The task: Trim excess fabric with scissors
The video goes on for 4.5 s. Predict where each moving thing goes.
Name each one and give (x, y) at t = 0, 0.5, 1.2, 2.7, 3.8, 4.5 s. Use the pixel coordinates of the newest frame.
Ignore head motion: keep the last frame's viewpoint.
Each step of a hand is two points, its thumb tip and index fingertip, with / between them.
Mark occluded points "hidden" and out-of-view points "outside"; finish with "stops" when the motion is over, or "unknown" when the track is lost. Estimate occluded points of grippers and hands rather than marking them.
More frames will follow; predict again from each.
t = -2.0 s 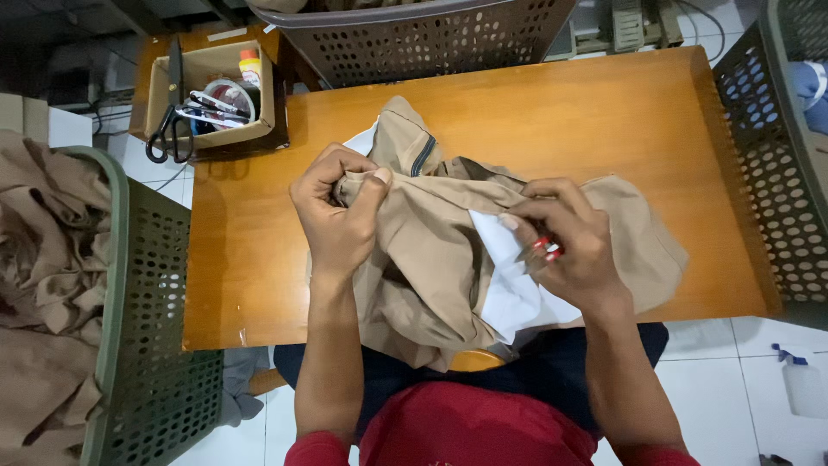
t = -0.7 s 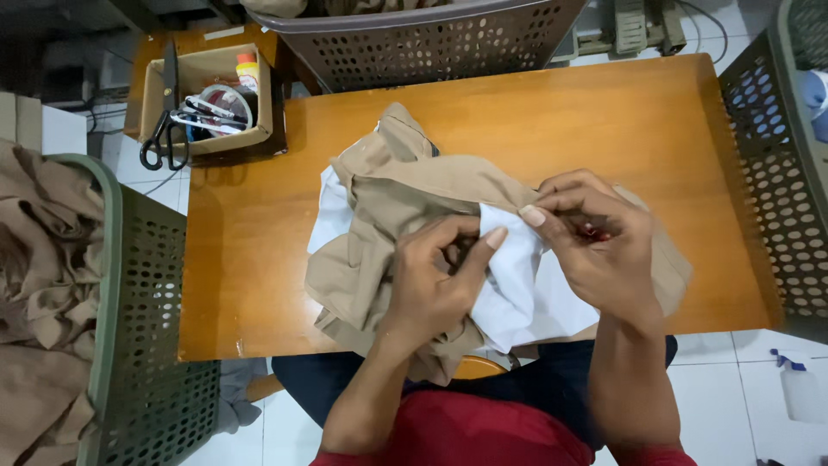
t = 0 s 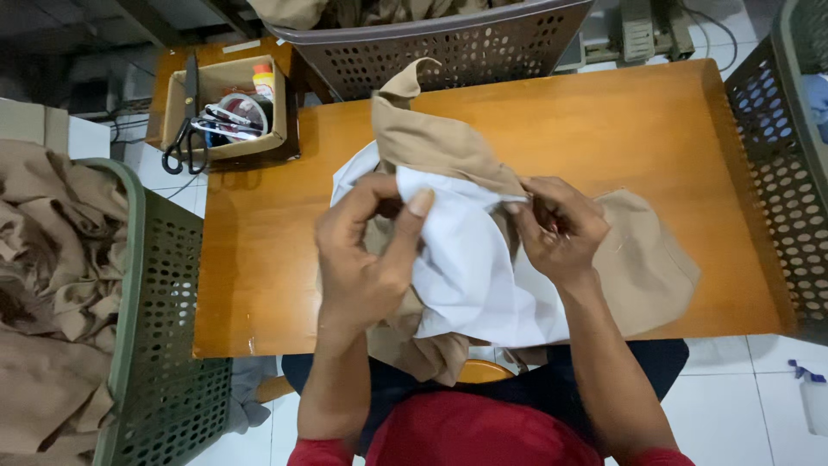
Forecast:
khaki trousers with white pocket lining: (466, 227) (458, 240) (464, 242) (454, 240) stops
red-handled thread snips: (549, 223) (612, 243) (638, 244) (544, 275) (536, 272) (537, 268)
left hand: (422, 193)/(423, 197) (374, 207)/(374, 217) (461, 217)/(467, 217) (482, 266)/(487, 275) (480, 261)/(481, 268) (479, 257)/(483, 263)
right hand: (511, 195)/(521, 176) (538, 230)/(540, 242) (574, 237)/(580, 252) (548, 277)/(557, 260) (537, 271)/(549, 260) (534, 275)/(546, 254)

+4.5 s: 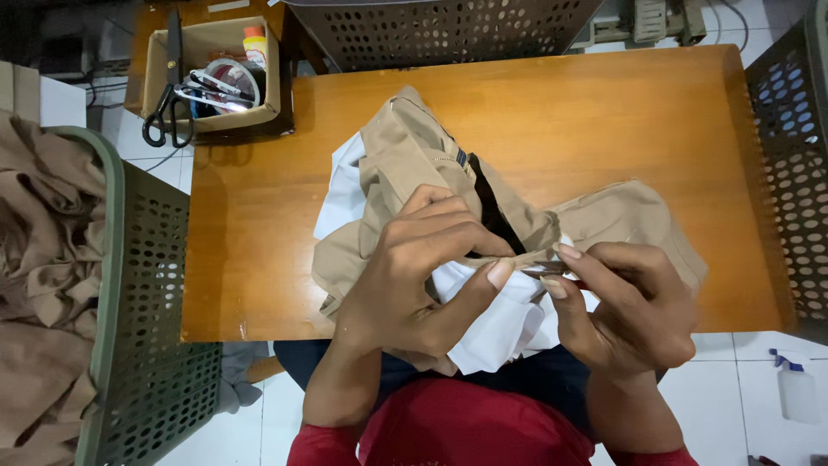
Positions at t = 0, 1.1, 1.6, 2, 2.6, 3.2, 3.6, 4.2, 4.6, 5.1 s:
red-handled thread snips: (559, 269) (561, 264) (561, 270) (561, 271) (559, 269) (560, 265) (557, 264) (559, 262) (596, 260) (597, 217)
left hand: (510, 263)/(510, 268) (509, 254)/(512, 260) (513, 248)/(515, 263) (514, 247)/(517, 270) (516, 245)/(508, 275) (518, 245)/(509, 272) (517, 244)/(509, 273) (521, 243)/(515, 268) (509, 238)/(507, 261) (463, 252)/(462, 230)
right hand: (556, 276)/(569, 255) (558, 269)/(575, 249) (563, 283)/(567, 253) (560, 287)/(567, 255) (554, 286)/(560, 256) (554, 282)/(559, 250) (549, 281)/(555, 253) (548, 278)/(558, 256) (604, 266)/(595, 236) (560, 228)/(553, 226)

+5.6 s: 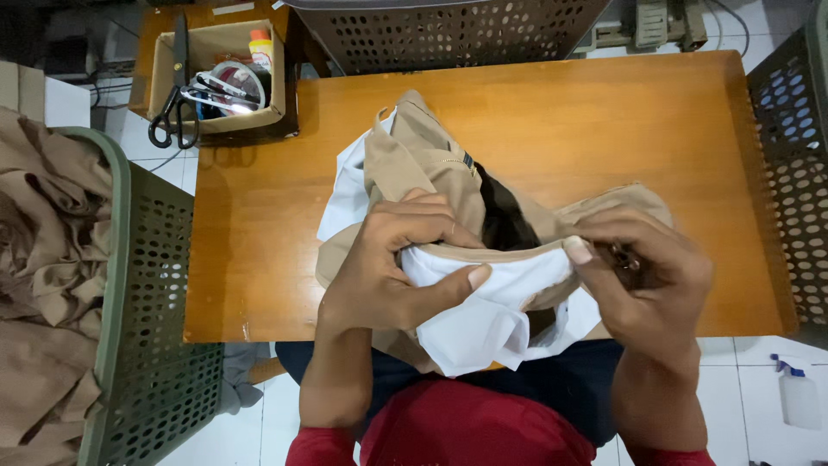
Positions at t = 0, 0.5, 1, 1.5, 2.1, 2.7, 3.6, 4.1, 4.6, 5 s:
red-handled thread snips: (624, 259) (579, 328) (543, 331) (537, 314) (567, 313) (600, 291) (598, 226) (626, 226) (597, 262) (549, 268)
left hand: (489, 271)/(481, 260) (521, 283)/(521, 274) (521, 275)/(511, 270) (523, 263)/(521, 256) (521, 248)/(519, 255) (511, 265)/(511, 244) (457, 250)/(497, 205) (514, 259)/(518, 254) (511, 257)/(510, 261) (517, 266)/(512, 264)
right hand: (567, 242)/(571, 237) (552, 286)/(537, 269) (558, 295)/(541, 257) (563, 279)/(540, 251) (557, 265)/(548, 248) (564, 256)/(554, 242) (550, 197)/(542, 201) (575, 201)/(571, 192) (588, 264)/(579, 230) (556, 270)/(552, 254)

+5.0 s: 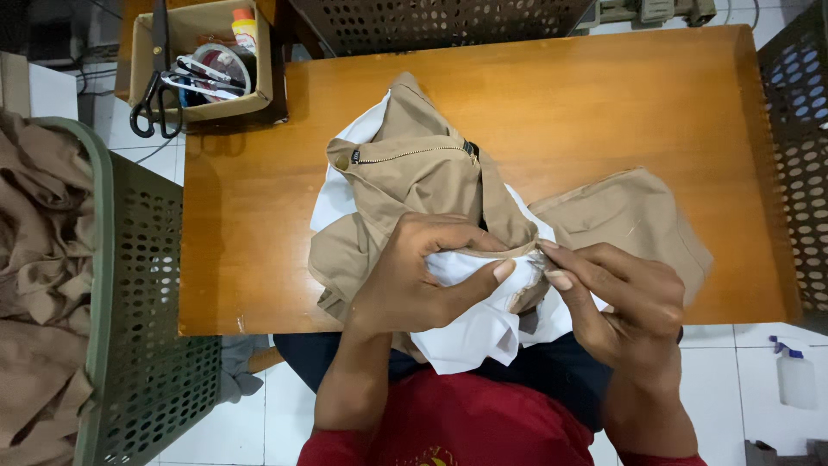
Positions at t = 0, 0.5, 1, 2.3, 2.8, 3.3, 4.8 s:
khaki trousers with white pocket lining: (481, 224) (483, 224) (482, 222) (484, 228) (479, 233) (477, 241) (479, 229)
red-handled thread snips: (549, 263) (544, 265) (543, 267) (613, 243) (600, 369) (546, 218) (596, 254)
left hand: (514, 264)/(509, 261) (519, 269)/(514, 264) (518, 269)/(520, 266) (466, 250)/(473, 250) (436, 211)/(434, 208) (439, 237)/(444, 228) (525, 290)/(510, 264)
right hand: (555, 265)/(551, 248) (555, 267)/(544, 251) (552, 269)/(545, 252) (561, 240)/(563, 249) (581, 422)/(554, 385) (500, 217)/(497, 219) (574, 266)/(557, 203)

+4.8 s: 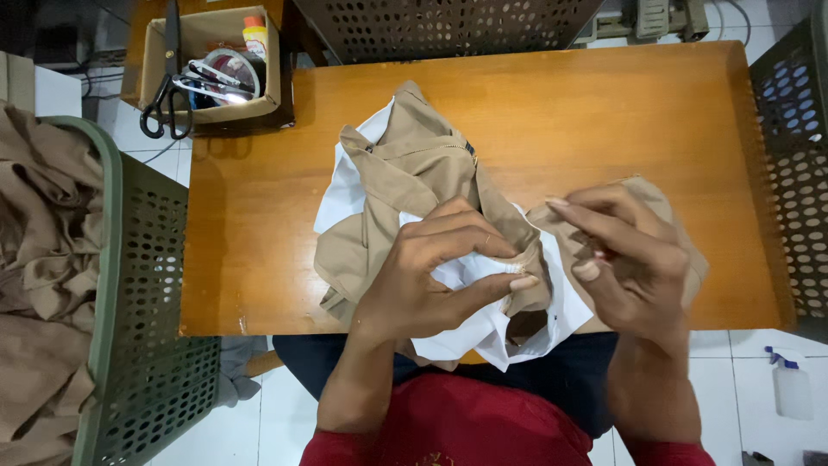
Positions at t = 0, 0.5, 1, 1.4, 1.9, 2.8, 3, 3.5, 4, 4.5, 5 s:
khaki trousers with white pocket lining: (485, 227) (488, 229) (492, 230) (491, 229) (493, 228) (494, 225) (495, 229) (497, 240) (542, 217) stops
red-handled thread snips: (598, 252) (569, 258) (556, 253) (549, 250) (552, 252) (552, 244) (596, 233) (563, 198) (726, 197) (661, 236) (652, 259)
left hand: (529, 285)/(515, 260) (525, 286)/(521, 268) (529, 281)/(521, 261) (531, 278)/(526, 259) (529, 281)/(525, 256) (525, 272)/(519, 251) (514, 269)/(506, 251) (483, 253)/(483, 236) (496, 119)/(500, 113) (484, 219)/(486, 209) (498, 251)/(496, 242)
right hand: (577, 263)/(560, 203) (557, 277)/(543, 245) (551, 264)/(540, 238) (550, 257)/(536, 234) (550, 257)/(537, 236) (553, 251)/(546, 234) (580, 250)/(559, 191) (519, 206)/(518, 211) (653, 156)/(645, 174) (598, 213)/(602, 226) (591, 233)/(597, 243)

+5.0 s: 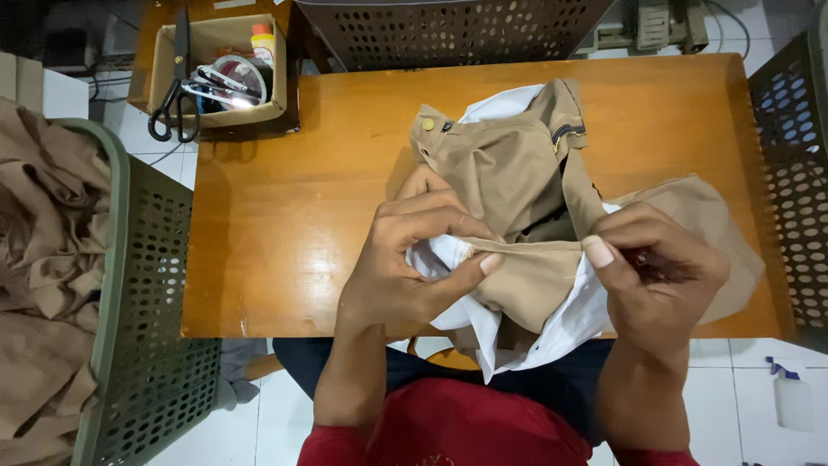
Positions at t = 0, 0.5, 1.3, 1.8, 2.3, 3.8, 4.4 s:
red-handled thread snips: (651, 264) (651, 263) (599, 346) (602, 349) (619, 331) (584, 327) (596, 315)
left hand: (500, 254)/(498, 246) (497, 260)/(499, 248) (510, 276)/(526, 275) (509, 276)/(525, 263) (517, 279)/(519, 260) (534, 263)/(535, 245) (527, 263)/(525, 246)
right hand: (591, 238)/(597, 248) (589, 234)/(597, 249) (546, 288)/(558, 276) (561, 293)/(556, 285) (575, 287)/(573, 276) (565, 269)/(565, 253) (570, 260)/(560, 250)

